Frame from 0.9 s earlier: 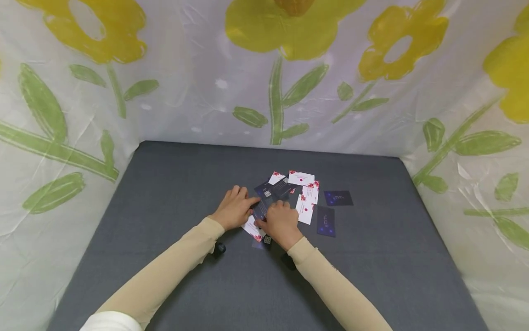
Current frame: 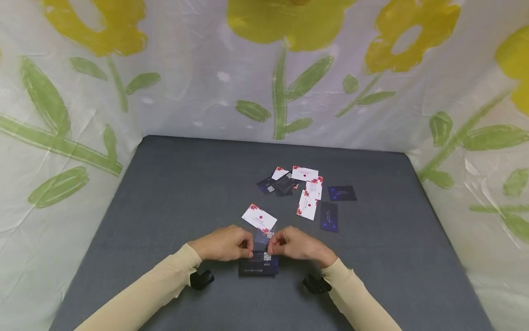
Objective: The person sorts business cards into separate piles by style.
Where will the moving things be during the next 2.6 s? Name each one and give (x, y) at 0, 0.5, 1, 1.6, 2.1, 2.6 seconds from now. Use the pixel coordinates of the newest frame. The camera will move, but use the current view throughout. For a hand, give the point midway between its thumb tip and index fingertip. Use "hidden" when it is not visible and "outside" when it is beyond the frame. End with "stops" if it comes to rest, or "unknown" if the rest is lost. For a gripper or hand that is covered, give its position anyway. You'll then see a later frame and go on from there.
dark navy business card: (259, 263) (256, 252) (256, 227) (254, 233) (252, 234) (257, 232)
dark navy business card: (262, 238) (259, 235) (258, 212) stops
white business card with red flowers: (260, 218) (259, 217) (254, 197) stops
left hand: (246, 250) (244, 245) (245, 223) (242, 226) (245, 222) (249, 199)
right hand: (266, 248) (261, 244) (261, 220) (259, 225) (259, 226) (285, 210)

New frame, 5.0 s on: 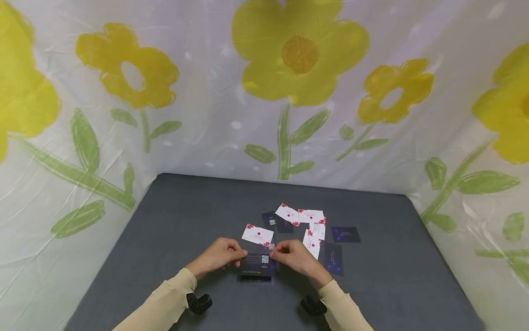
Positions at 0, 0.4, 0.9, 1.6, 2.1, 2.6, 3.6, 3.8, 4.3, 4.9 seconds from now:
dark navy business card: (274, 221) (274, 221) (274, 221) (274, 221) (274, 221) (274, 210) (269, 198) (267, 200) (261, 245) (260, 270)
left hand: (241, 255) (241, 259) (240, 261) (240, 258) (257, 227) (265, 217) (255, 198) (252, 199) (241, 238) (242, 260)
right hand: (267, 254) (269, 260) (267, 261) (267, 261) (276, 218) (268, 209) (274, 194) (275, 195) (272, 235) (271, 260)

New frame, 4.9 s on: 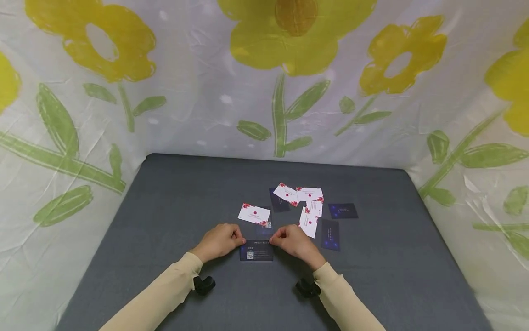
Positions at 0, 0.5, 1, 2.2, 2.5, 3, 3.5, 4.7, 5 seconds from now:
dark navy business card: (264, 229) (264, 229) (264, 229) (264, 229) (265, 226) (275, 216) (279, 219) (254, 244) (256, 250)
left hand: (238, 242) (239, 242) (239, 241) (256, 208) (255, 209) (265, 209) (271, 210) (239, 236) (239, 241)
right hand: (267, 242) (267, 242) (268, 243) (275, 221) (261, 223) (275, 223) (281, 223) (268, 236) (268, 245)

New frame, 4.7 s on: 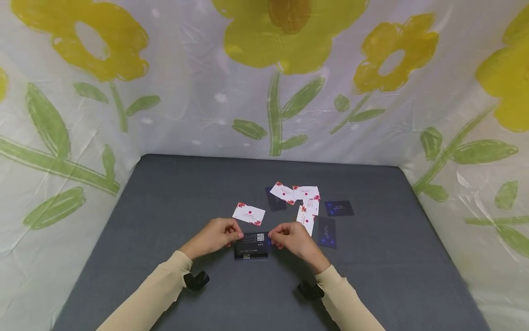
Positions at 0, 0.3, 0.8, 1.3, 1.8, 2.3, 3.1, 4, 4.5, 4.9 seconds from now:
dark navy business card: (275, 200) (275, 200) (275, 200) (275, 200) (275, 200) (273, 197) (268, 202) (261, 209) (252, 248) (253, 248)
left hand: (236, 236) (236, 241) (236, 241) (238, 239) (238, 222) (243, 214) (255, 196) (245, 202) (236, 238) (238, 239)
right hand: (266, 235) (266, 244) (265, 245) (266, 246) (282, 216) (274, 206) (270, 207) (269, 205) (261, 237) (262, 240)

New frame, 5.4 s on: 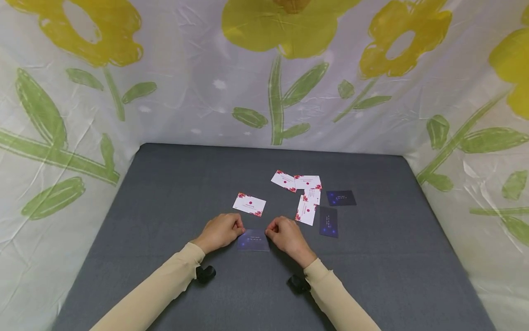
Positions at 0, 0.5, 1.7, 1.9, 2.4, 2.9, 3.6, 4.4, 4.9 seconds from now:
dark navy business card: (329, 222) (329, 222) (330, 227) (325, 238) (310, 239) (288, 220) (254, 236) (254, 241) (253, 241)
left hand: (238, 231) (240, 227) (285, 216) (300, 231) (297, 237) (270, 218) (238, 225) stops
right hand: (263, 232) (262, 232) (326, 229) (318, 236) (315, 237) (291, 219) (265, 227) (263, 233) (263, 234)

